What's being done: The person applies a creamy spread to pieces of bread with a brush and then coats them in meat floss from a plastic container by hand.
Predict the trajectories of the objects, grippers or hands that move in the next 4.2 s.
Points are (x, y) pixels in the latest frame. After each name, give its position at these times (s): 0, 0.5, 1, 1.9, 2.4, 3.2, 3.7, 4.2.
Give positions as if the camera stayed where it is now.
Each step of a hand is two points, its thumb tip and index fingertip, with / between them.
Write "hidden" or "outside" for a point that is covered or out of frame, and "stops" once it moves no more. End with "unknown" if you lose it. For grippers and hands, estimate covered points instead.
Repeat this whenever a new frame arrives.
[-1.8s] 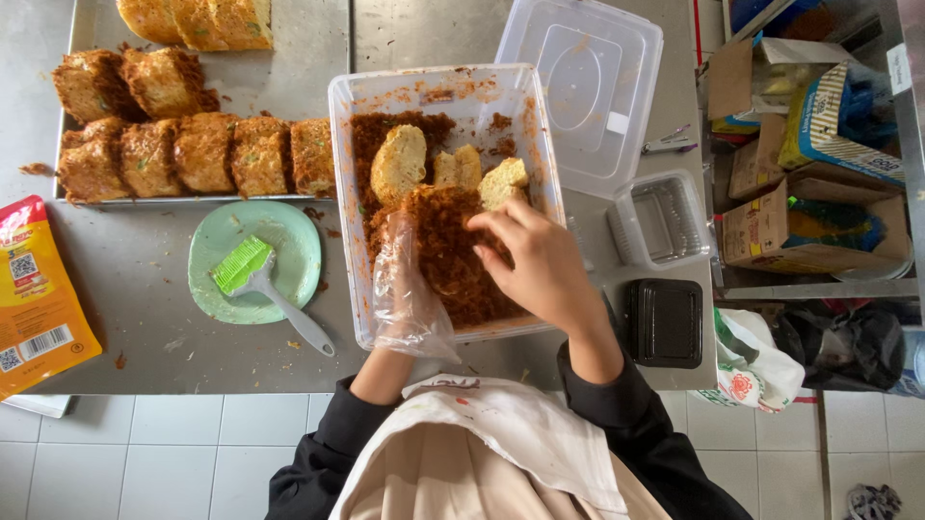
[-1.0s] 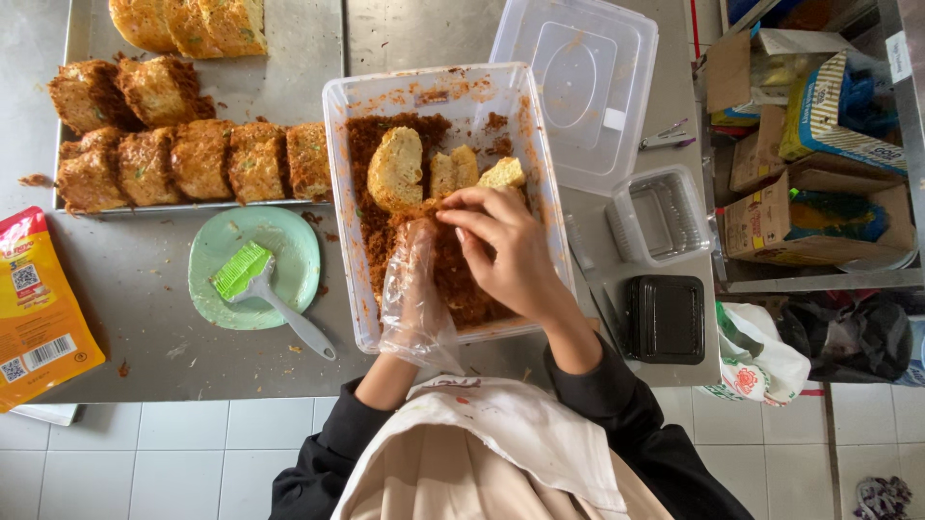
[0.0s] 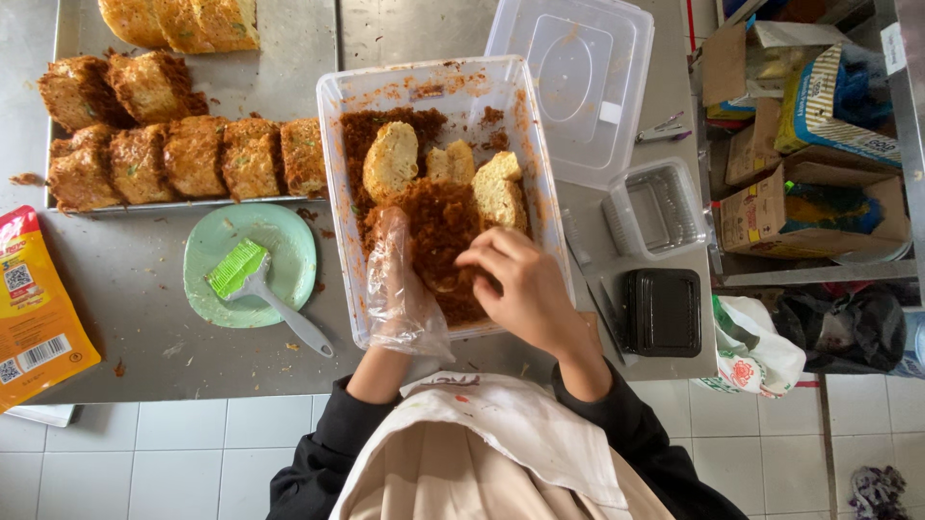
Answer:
floss-coated bread roll slice: (434, 238) (443, 234) (436, 238) (440, 235) (439, 222) (435, 228) (456, 236) (455, 239)
left hand: (396, 236)/(394, 215) (426, 237)/(436, 221) (417, 236)/(425, 228) (389, 216)/(428, 197) (375, 210)/(424, 196) (401, 225)/(416, 204) (437, 237)/(426, 196) (435, 240)/(418, 204)
right hand: (476, 277)/(462, 261) (458, 263)/(436, 222) (463, 310)/(497, 204) (463, 295)/(536, 174) (483, 274)/(533, 191) (501, 298)/(498, 291) (483, 208)/(497, 184) (470, 260)/(470, 236)

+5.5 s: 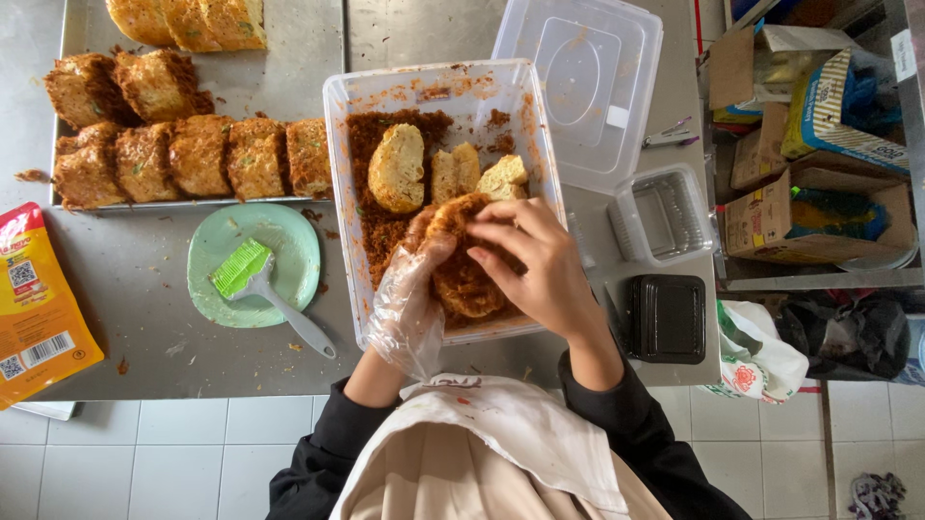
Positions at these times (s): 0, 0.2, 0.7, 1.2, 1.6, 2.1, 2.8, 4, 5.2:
floss-coated bread roll slice: (462, 257) (431, 234) (427, 238) (457, 252) (457, 254) (463, 258) (446, 232) (219, 39) (214, 72)
left hand: (441, 240)/(441, 207) (405, 228)/(400, 193) (397, 233)/(394, 198) (426, 244)/(418, 206) (429, 248)/(422, 207) (435, 254)/(429, 209) (419, 229)/(412, 192) (236, 46)/(140, 1) (366, 249)/(371, 205)
right hand: (480, 247)/(474, 227) (491, 251)/(484, 240) (490, 298)/(487, 294) (473, 232)/(486, 214) (474, 246)/(485, 217) (497, 225)/(491, 208) (455, 305)/(465, 275) (527, 224)/(541, 189) (392, 294)/(390, 258)

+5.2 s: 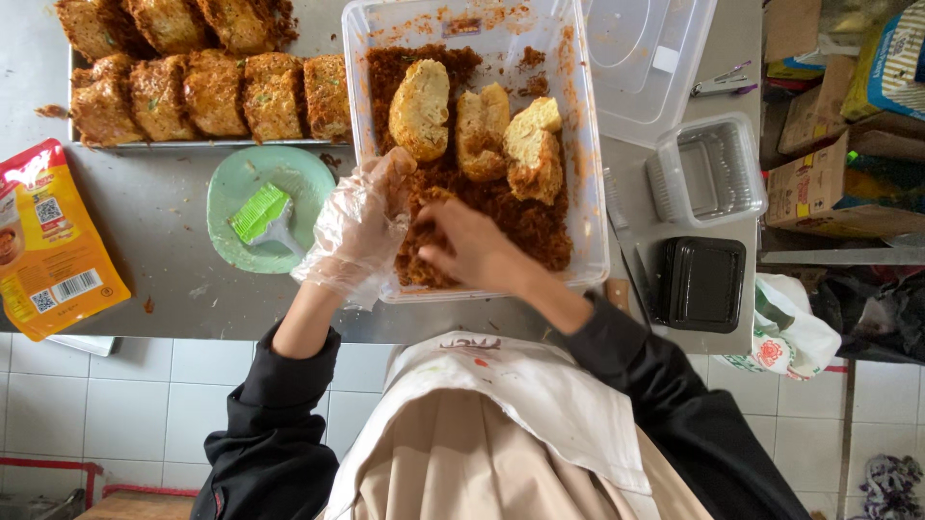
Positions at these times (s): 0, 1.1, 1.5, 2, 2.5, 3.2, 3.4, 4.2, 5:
floss-coated bread roll slice: (422, 217) (427, 218) (437, 200) (436, 213) (463, 179) (409, 194) (414, 202) (466, 205) (465, 195)
left hand: (398, 209)/(405, 162) (427, 254)/(414, 204) (453, 241)/(443, 176) (444, 259)/(435, 183) (454, 218)/(446, 167) (394, 179)/(403, 158) (365, 174)/(397, 155) (424, 192)/(424, 167) (413, 189)/(420, 168)
right hand: (422, 258)/(421, 220) (448, 209)/(436, 188) (511, 195)/(509, 169) (540, 205)/(538, 180) (500, 247)/(562, 155) (478, 258)/(453, 226) (486, 275)/(454, 267) (480, 176)/(469, 132) (473, 229)/(476, 204)

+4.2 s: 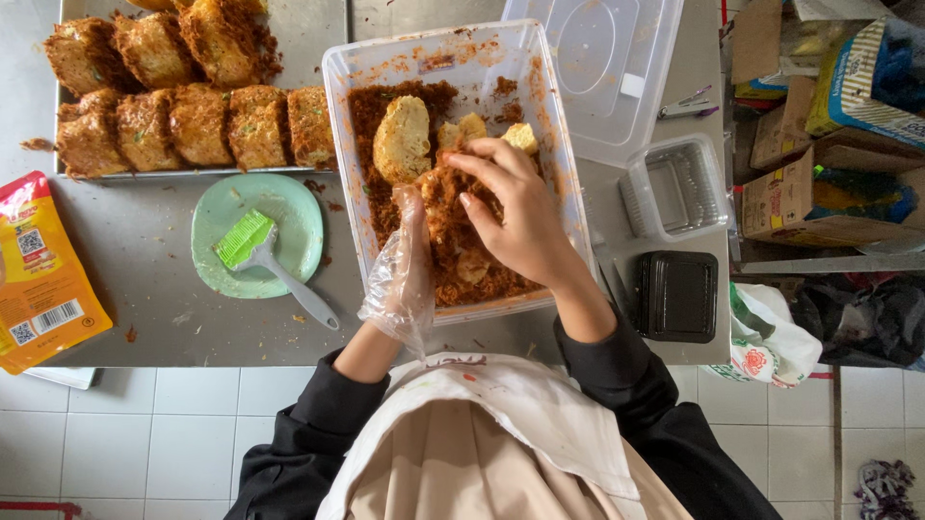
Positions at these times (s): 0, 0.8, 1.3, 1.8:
floss-coated bread roll slice: (449, 224) (449, 215) (421, 202) (404, 198)
left hand: (409, 213)/(408, 189) (398, 211)/(405, 190) (426, 218)/(440, 198) (409, 212)/(403, 185)
right hand: (461, 197)/(448, 157) (455, 247)/(458, 224) (454, 276)/(457, 260) (498, 289)/(465, 282)

